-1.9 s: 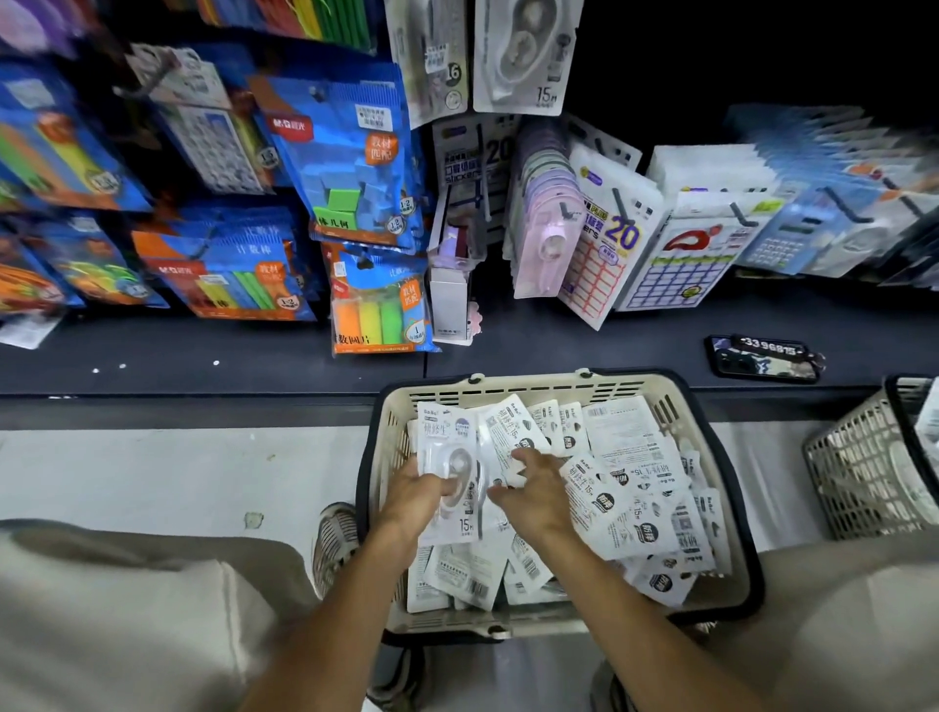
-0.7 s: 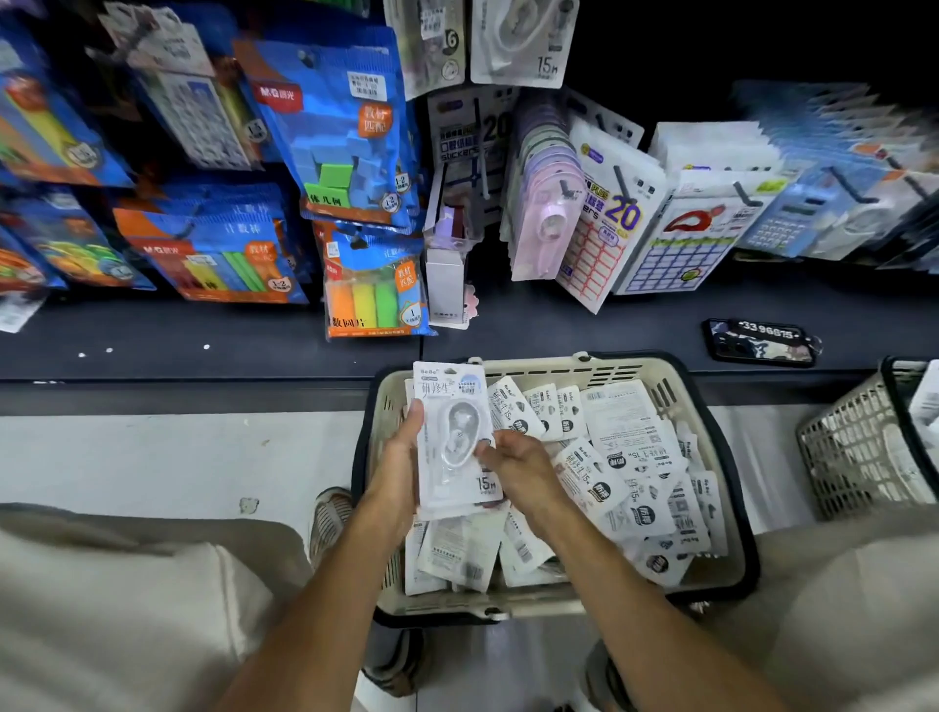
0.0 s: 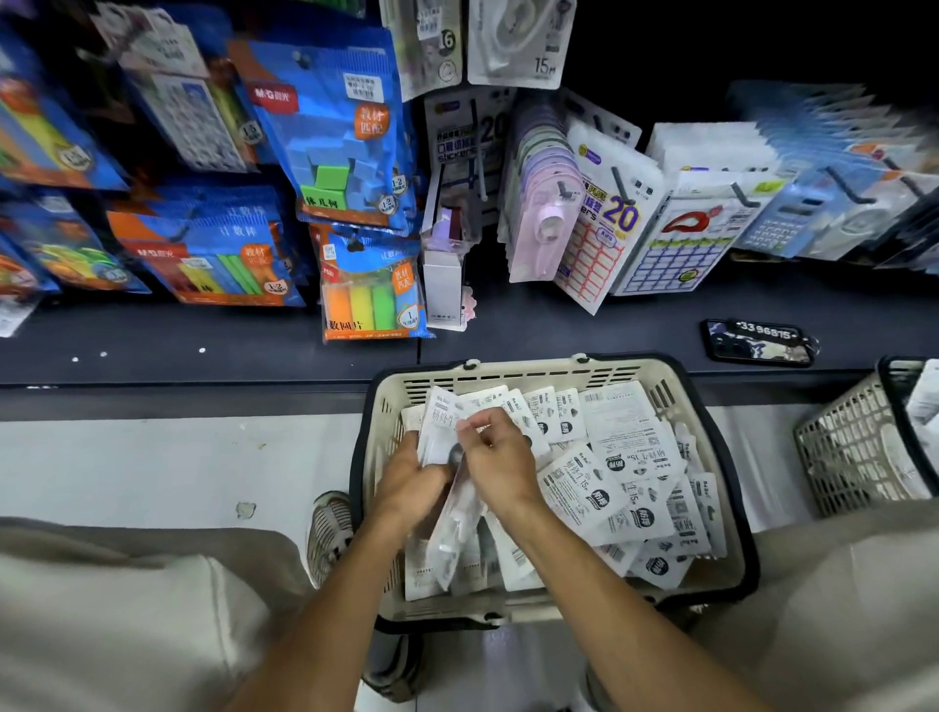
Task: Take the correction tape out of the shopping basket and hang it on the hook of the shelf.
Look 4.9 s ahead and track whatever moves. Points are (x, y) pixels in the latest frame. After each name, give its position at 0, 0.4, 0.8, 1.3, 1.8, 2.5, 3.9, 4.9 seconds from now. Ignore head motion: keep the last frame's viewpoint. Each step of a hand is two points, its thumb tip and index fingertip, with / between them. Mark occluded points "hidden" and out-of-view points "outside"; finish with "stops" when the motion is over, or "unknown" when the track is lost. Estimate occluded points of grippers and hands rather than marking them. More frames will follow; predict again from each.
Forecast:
stack of white correction tape packs: (439, 433) (429, 459) (441, 467) (452, 462) (461, 466) (454, 452) (542, 434) (467, 150)
white correction tape pack: hidden hidden hidden hidden hidden hidden (588, 489) (629, 263)
left hand: (451, 461)/(447, 443) (479, 510)/(428, 463) (463, 451)/(422, 423) (469, 440)/(440, 425) (471, 438)/(451, 416) (452, 433)/(445, 415) (560, 456)/(528, 398) (510, 134)/(451, 80)
right hand: (467, 426)/(465, 428) (495, 464)/(494, 417) (541, 397)/(538, 394) (538, 372)/(553, 385) (494, 451)/(513, 411) (495, 461)/(497, 437) (589, 491)/(585, 475) (621, 264)/(637, 215)

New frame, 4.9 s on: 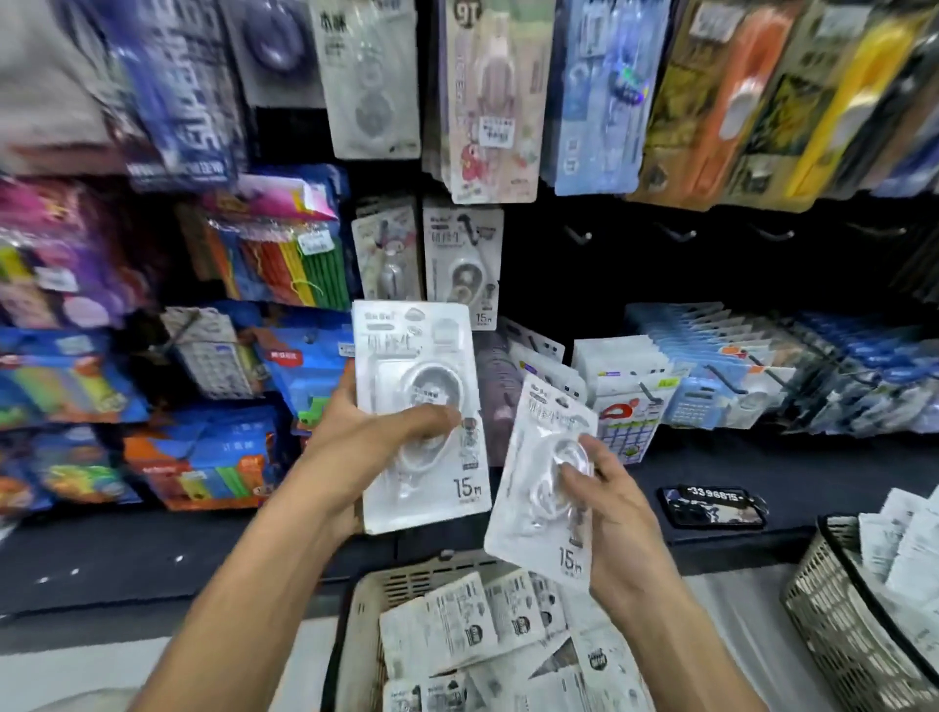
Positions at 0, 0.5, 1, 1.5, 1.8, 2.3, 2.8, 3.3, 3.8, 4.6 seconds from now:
stack of white correction tape packs: (420, 414) (376, 370) (331, 364) (401, 354) (365, 353) (360, 340) (349, 329) (371, 332) (374, 336) (382, 323)
white correction tape pack: (544, 480) (488, 314) (486, 308) (456, 247) hidden hidden hidden hidden hidden hidden
white correction tape pack: hidden hidden hidden hidden (442, 316) (472, 345) (487, 317) (462, 275) hidden hidden
white correction tape pack: hidden hidden hidden hidden hidden hidden hidden hidden (441, 304) (468, 267)
left hand: (444, 414)/(409, 363) (391, 382)/(390, 339) (337, 371)/(348, 324) (402, 322)/(383, 293) (396, 322)/(371, 298) (355, 321)/(344, 283) (350, 305)/(325, 271) (370, 308)/(342, 274) (379, 308)/(371, 282) (365, 307)/(345, 282)
right hand: (541, 479)/(551, 435) (502, 305)/(513, 287) (499, 311)/(503, 288) (397, 361)/(422, 311) (457, 337)/(470, 315) (481, 341)/(483, 335) (511, 325)/(519, 315) (482, 331)/(510, 301) (442, 315)/(458, 300) (435, 326)/(466, 314)

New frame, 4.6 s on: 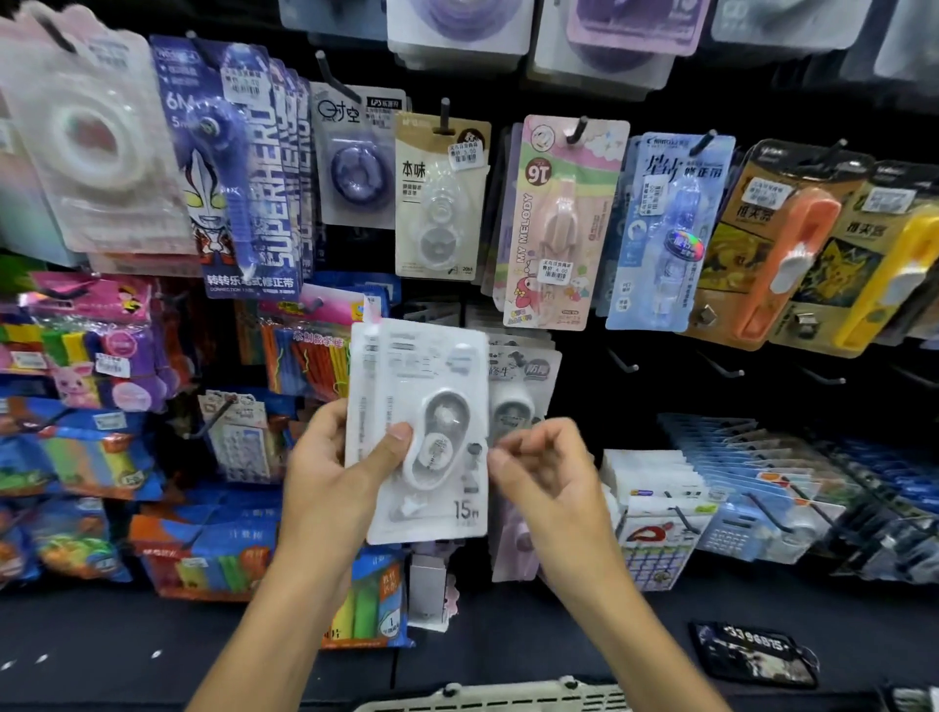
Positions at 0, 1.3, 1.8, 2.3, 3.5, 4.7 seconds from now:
stack of white correction tape packs: (420, 432) (495, 442) (515, 429) (500, 419) stops
left hand: (413, 431)/(395, 401) (479, 437)/(481, 410) (454, 399)/(450, 343) (454, 406)/(460, 367) outside outside
right hand: (483, 459)/(513, 445) (491, 447)/(515, 402) (511, 422)/(513, 383) (499, 468)/(500, 391) outside outside

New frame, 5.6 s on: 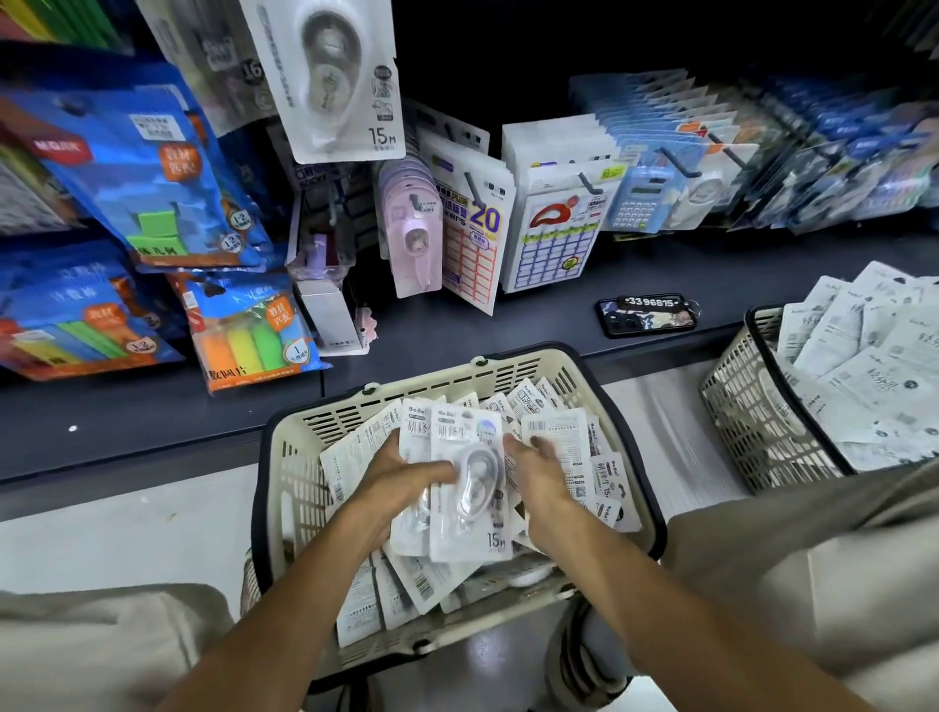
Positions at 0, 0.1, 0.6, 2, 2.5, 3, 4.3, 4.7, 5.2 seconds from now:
second stack of white correction tape packs: (448, 479) (448, 465) (425, 461) (412, 452) (420, 461) (439, 457) (422, 422) (417, 426) (411, 387)
white correction tape pack: hidden hidden hidden hidden hidden hidden (555, 528) (543, 523) (549, 480)
left hand: (467, 475)/(448, 439) (480, 463)/(455, 432) (447, 464)/(421, 430) (432, 439)/(392, 404) (457, 461)/(443, 421) (448, 430)/(456, 434) (443, 410)/(419, 385) (436, 409)/(410, 382) (419, 371)/(406, 335)
right hand: (490, 440)/(484, 442) (471, 447)/(444, 459) (551, 472)/(519, 456) (433, 556)/(444, 514) (468, 421)/(467, 424) (467, 369)/(483, 369) (571, 524)/(572, 485) (543, 497)/(514, 496) (564, 468)/(538, 446)

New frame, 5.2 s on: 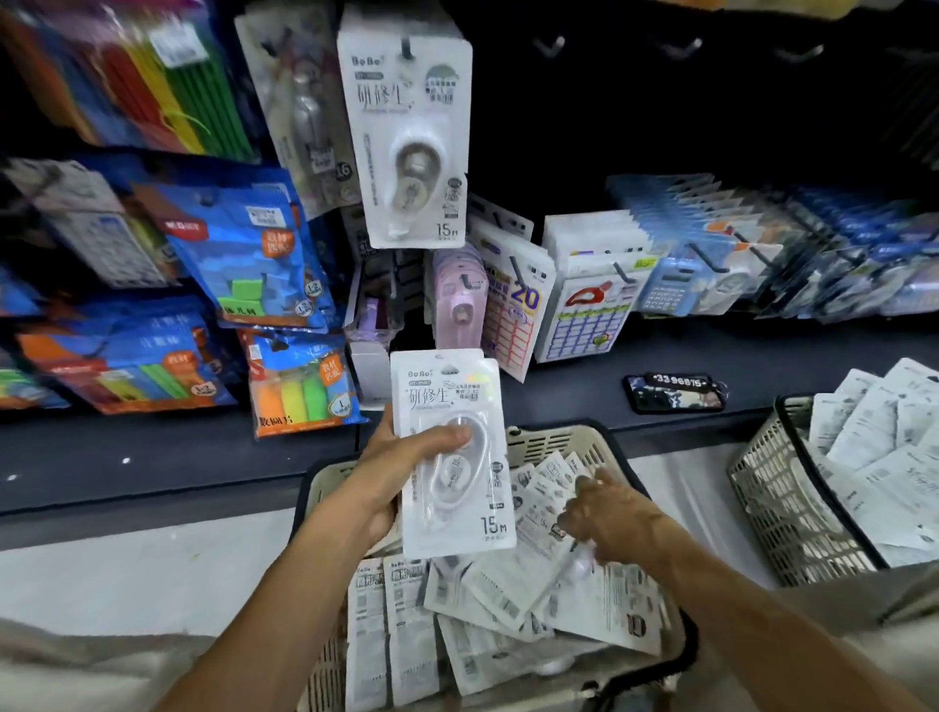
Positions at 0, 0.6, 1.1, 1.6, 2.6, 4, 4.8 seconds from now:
second stack of white correction tape packs: (453, 452) (346, 214) (407, 248) (399, 214) (426, 212) (410, 216) (392, 229)
white correction tape pack: (575, 555) (615, 121) (533, 42) hidden hidden hidden hidden
white correction tape pack: hidden hidden hidden (549, 119) (524, 23) (524, 23) hidden
left hand: (466, 439)/(450, 402) (325, 197)/(386, 174) (421, 208)/(413, 153) (440, 166)/(405, 146) (463, 178)/(421, 139) (424, 189)/(399, 139) (392, 169)/(371, 127)
right hand: (590, 543)/(565, 517) (624, 142)/(602, 133) (559, 151)/(582, 123) (564, 123)/(562, 121) (458, 216)/(458, 193) (549, 198)/(569, 170) (597, 193)/(614, 178)

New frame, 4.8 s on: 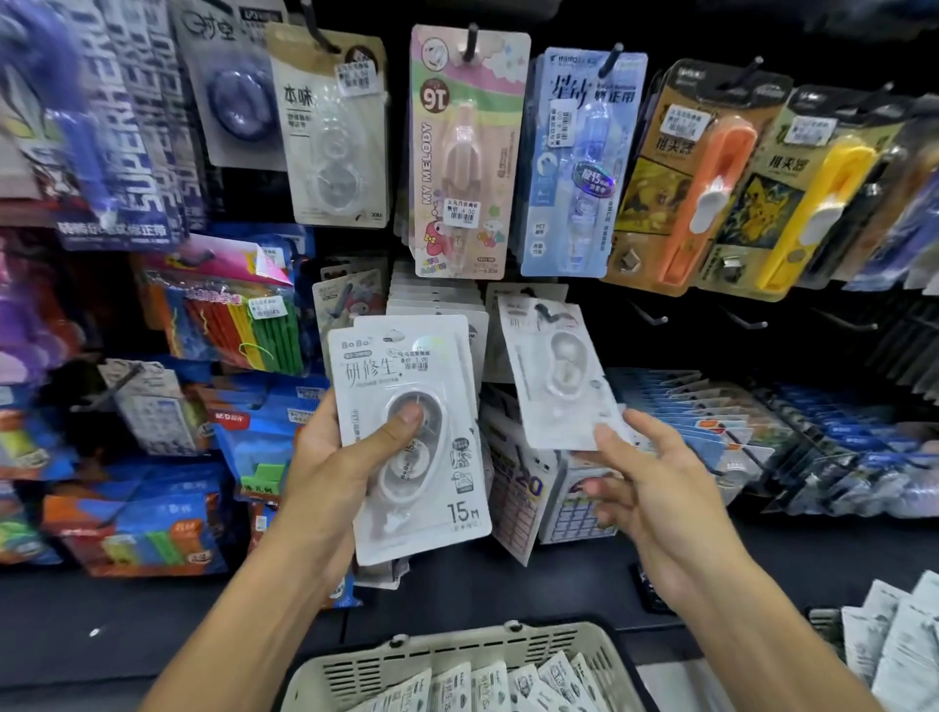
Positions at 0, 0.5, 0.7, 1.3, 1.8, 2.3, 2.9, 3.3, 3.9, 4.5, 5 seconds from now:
second stack of white correction tape packs: (411, 437) (445, 449) (413, 431) (419, 415) (568, 396) (557, 397) (531, 340) stops
white correction tape pack: (560, 373) (549, 338) (549, 338) hidden hidden hidden hidden hidden hidden hidden hidden
white correction tape pack: hidden hidden (498, 409) (522, 351) (522, 351) hidden hidden hidden hidden hidden hidden
third stack of white correction tape packs: hidden hidden hidden hidden hidden hidden outside outside outside (439, 638) (467, 500)
left hand: (417, 425)/(405, 382) (467, 439)/(431, 395) (450, 435)/(419, 378) (420, 420)/(400, 370) (440, 426)/(424, 371) (429, 423)/(414, 369) (428, 702)/(440, 656) outside outside/(383, 704) (453, 694)/(427, 629) (488, 526)/(466, 449)
right hand: (589, 434)/(604, 417) (485, 473)/(500, 465) (538, 436)/(545, 438) (528, 458)/(555, 415) (595, 438)/(598, 424) (589, 448)/(593, 401) outside outside outside outside/(442, 661) (520, 518)/(516, 525)

